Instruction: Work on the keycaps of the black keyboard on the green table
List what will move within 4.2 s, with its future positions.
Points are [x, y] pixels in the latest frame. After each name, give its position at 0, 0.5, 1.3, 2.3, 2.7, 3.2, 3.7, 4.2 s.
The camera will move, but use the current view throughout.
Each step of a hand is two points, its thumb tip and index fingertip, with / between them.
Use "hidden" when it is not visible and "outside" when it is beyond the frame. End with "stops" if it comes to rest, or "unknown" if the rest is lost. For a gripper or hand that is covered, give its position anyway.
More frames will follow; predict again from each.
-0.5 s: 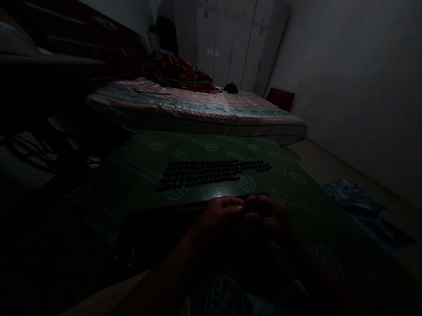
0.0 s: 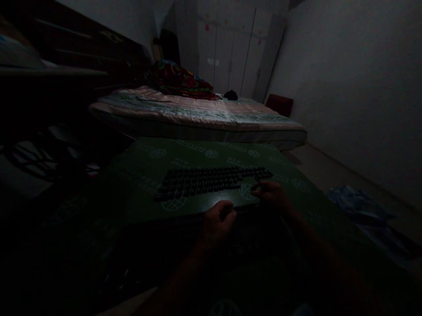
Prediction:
black keycap: [253, 191] [244, 183] [243, 183] [247, 183] stops
left hand: [238, 213]/[235, 208] [224, 214]/[228, 208] [223, 218]/[226, 211] [224, 219]/[225, 211] [223, 218]/[226, 211] stops
right hand: [252, 193]/[252, 191] [245, 186]/[244, 186] [244, 186]/[241, 185] [250, 185]/[249, 185] [250, 184]/[249, 184] [251, 185]/[249, 184] [252, 183]/[250, 178] [254, 183]/[251, 178]

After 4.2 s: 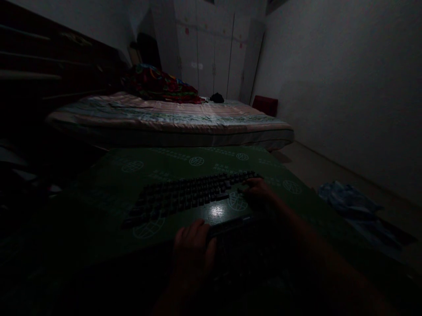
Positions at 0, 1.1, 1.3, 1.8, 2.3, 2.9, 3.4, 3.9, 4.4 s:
thin metal prying tool: hidden hidden [261, 171] [299, 239] [278, 274] [285, 295] [332, 294] [321, 280] [320, 281]
left hand: [209, 238]/[211, 229] [209, 238]/[211, 230] [210, 238]/[212, 230] [237, 251]/[239, 244] [264, 281]/[268, 287] [270, 295]/[267, 300] outside outside outside
right hand: [244, 192]/[242, 186] [243, 192]/[241, 189] [253, 175]/[253, 183] [315, 222]/[293, 235] [283, 262]/[277, 273] outside/[282, 304] outside/[295, 310] outside/[296, 302] outside/[296, 310]

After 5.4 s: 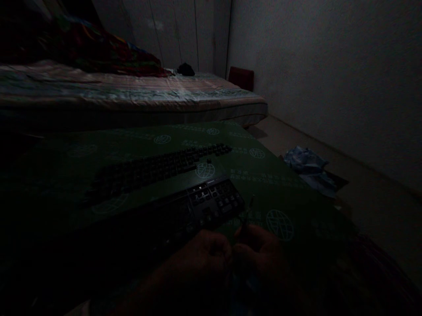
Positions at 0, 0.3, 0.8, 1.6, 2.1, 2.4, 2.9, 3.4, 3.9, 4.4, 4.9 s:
thin metal prying tool: [247, 217] [244, 210] [233, 210] [222, 205] [221, 203] [221, 199] stops
left hand: [234, 268]/[229, 267] [223, 266]/[228, 260] [231, 265]/[233, 265] [242, 273]/[241, 272] [240, 272]/[239, 272] [238, 267]/[238, 268] [236, 265]/[235, 265] [220, 235]/[219, 235] [212, 220]/[211, 222] [210, 220]/[211, 223] [213, 215]/[217, 210]
right hand: [233, 249]/[234, 244] [247, 241]/[237, 228] [235, 231]/[226, 225] [228, 206]/[224, 203] [223, 206]/[222, 205] [222, 201]/[223, 203] [224, 199]/[225, 200] [227, 197]/[228, 198] [221, 199]/[223, 198] [222, 197]/[224, 199] [222, 195]/[226, 198]

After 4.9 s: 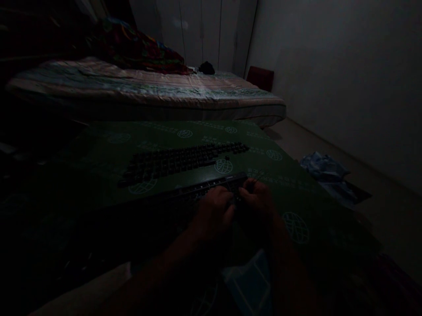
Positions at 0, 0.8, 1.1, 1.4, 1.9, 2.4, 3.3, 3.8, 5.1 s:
thin metal prying tool: [241, 190] [246, 189] [249, 185] [255, 184] [264, 187] hidden hidden hidden hidden
black keycap: hidden hidden hidden hidden hidden hidden [223, 190] [238, 189] hidden
left hand: [232, 205]/[235, 202] [239, 200]/[239, 198] [238, 200]/[238, 199] [235, 188]/[235, 189] [222, 195]/[217, 196] [219, 196]/[217, 198] [222, 194]/[220, 192] [223, 194]/[223, 194] [219, 193]/[220, 198]
right hand: [241, 189]/[244, 192] [244, 189]/[247, 191] [245, 185]/[249, 189] [259, 177]/[260, 184] [244, 186]/[242, 183] [220, 204]/[216, 195] [226, 195]/[224, 193] [238, 189]/[236, 186] unknown

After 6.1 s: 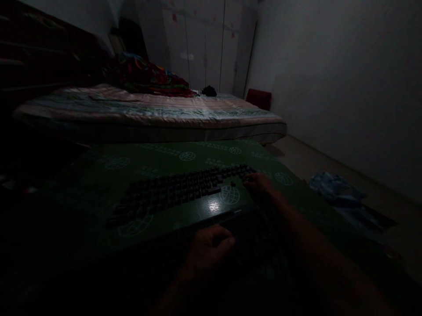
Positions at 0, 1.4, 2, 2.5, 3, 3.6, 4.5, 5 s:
thin metal prying tool: [247, 175] [254, 227] [254, 225] [265, 226] [275, 230] [289, 234] [269, 195] [262, 181]
black keycap: hidden hidden hidden hidden hidden hidden [252, 238] [262, 199]
left hand: [233, 242]/[234, 246] [240, 243]/[242, 249] [241, 245]/[243, 252] [252, 246]/[256, 244] [260, 241]/[259, 240] [256, 239]/[264, 236] [254, 234]/[249, 224] [254, 230]/[251, 227]
right hand: [245, 184]/[244, 181] [250, 222]/[261, 234] [249, 221]/[257, 234] [259, 220]/[263, 234] unknown

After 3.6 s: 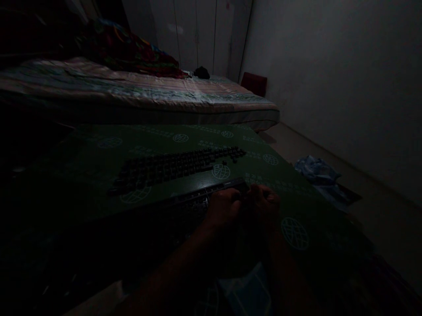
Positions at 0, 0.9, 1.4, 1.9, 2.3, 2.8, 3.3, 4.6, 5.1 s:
thin metal prying tool: [265, 196] [253, 169] [248, 158] [235, 151] [236, 152] [245, 154] hidden [260, 200] [250, 198]
black keycap: hidden [234, 193] [245, 171] [238, 159] stops
left hand: [239, 202]/[246, 201] [236, 195]/[233, 190] [237, 193]/[235, 192] [228, 190]/[229, 192] [228, 191]/[230, 194] [228, 190]/[230, 192] [250, 215]/[252, 205] [236, 203]/[238, 197] [235, 204]/[239, 204]
right hand: [253, 185]/[251, 199] [235, 199]/[230, 191] [247, 174]/[246, 172] [240, 163]/[237, 160] [240, 163]/[236, 160] [243, 155]/[244, 158] [285, 180]/[268, 201] [259, 195]/[261, 201] [251, 195]/[251, 200]

